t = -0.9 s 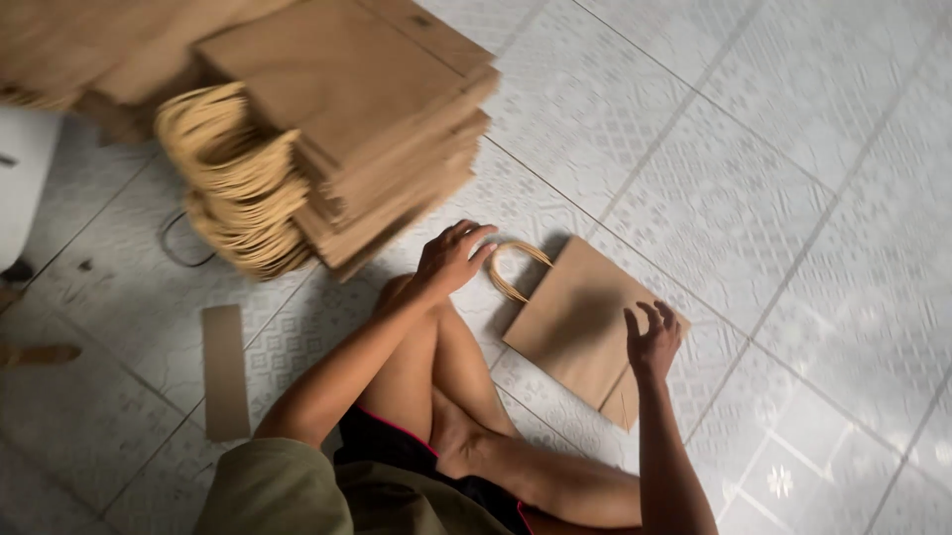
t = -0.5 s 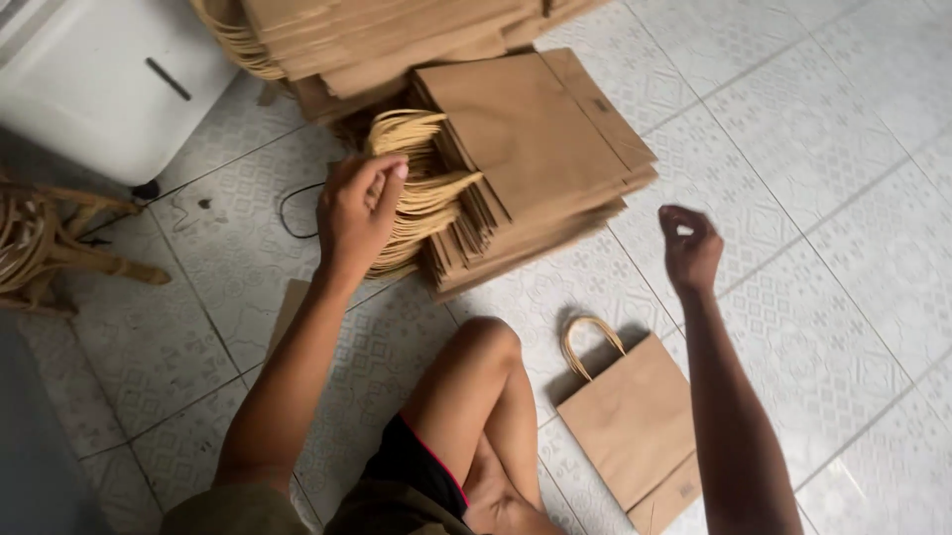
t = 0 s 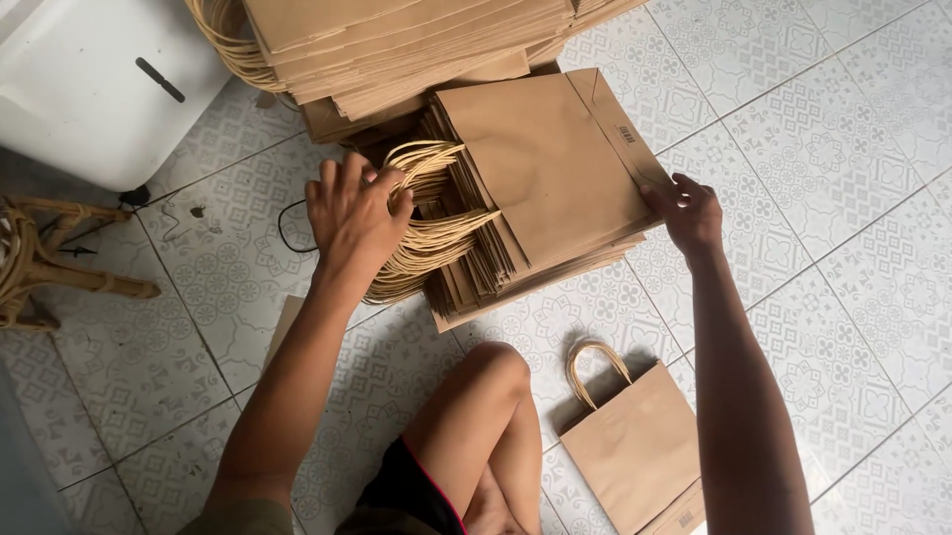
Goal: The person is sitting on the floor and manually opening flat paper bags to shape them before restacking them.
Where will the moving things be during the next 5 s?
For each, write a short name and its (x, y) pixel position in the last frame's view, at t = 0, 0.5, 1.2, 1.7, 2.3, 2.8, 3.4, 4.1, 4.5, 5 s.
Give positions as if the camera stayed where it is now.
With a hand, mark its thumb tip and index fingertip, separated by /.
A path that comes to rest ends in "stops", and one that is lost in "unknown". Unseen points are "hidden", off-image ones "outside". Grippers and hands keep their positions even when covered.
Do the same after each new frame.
brown paper bag with handles: (550, 163) (665, 254) outside outside outside outside outside outside (767, 529) outside
left hand: (405, 193)/(392, 183) (452, 203)/(452, 195) (645, 350)/(675, 307) (635, 333)/(650, 303) (621, 316)/(624, 322) (620, 328)/(630, 301) (599, 323)/(605, 310) (589, 322)/(611, 316) (598, 310)/(594, 286) outside
right hand: (643, 191)/(676, 179) (744, 320)/(782, 299) outside outside outside outside outside outside outside outside

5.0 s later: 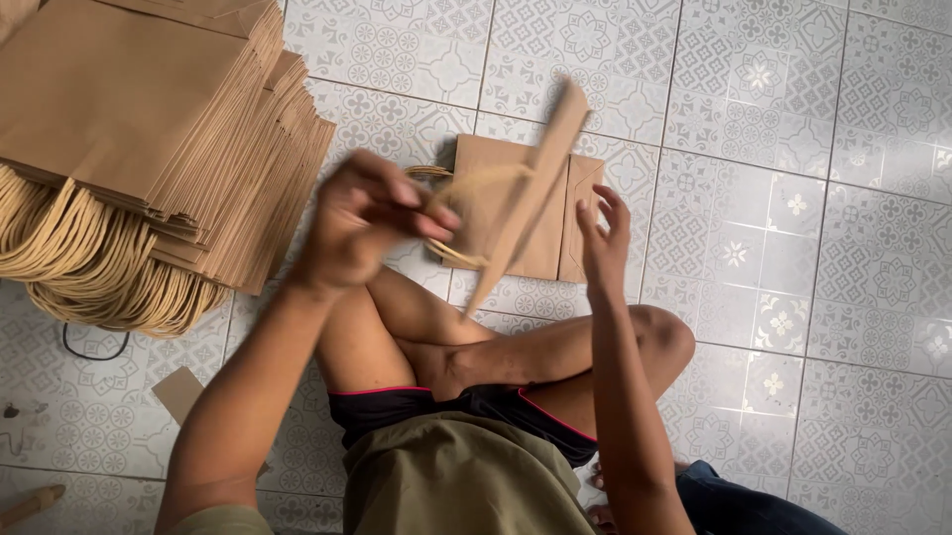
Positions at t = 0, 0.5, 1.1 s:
brown paper bag with handles: (525, 201) (484, 235) (502, 220)
left hand: (437, 227)/(406, 201) (508, 284)/(498, 263) (350, 192)/(339, 178)
right hand: (577, 201)/(596, 187) (497, 229)/(494, 198) (547, 213)/(532, 227)

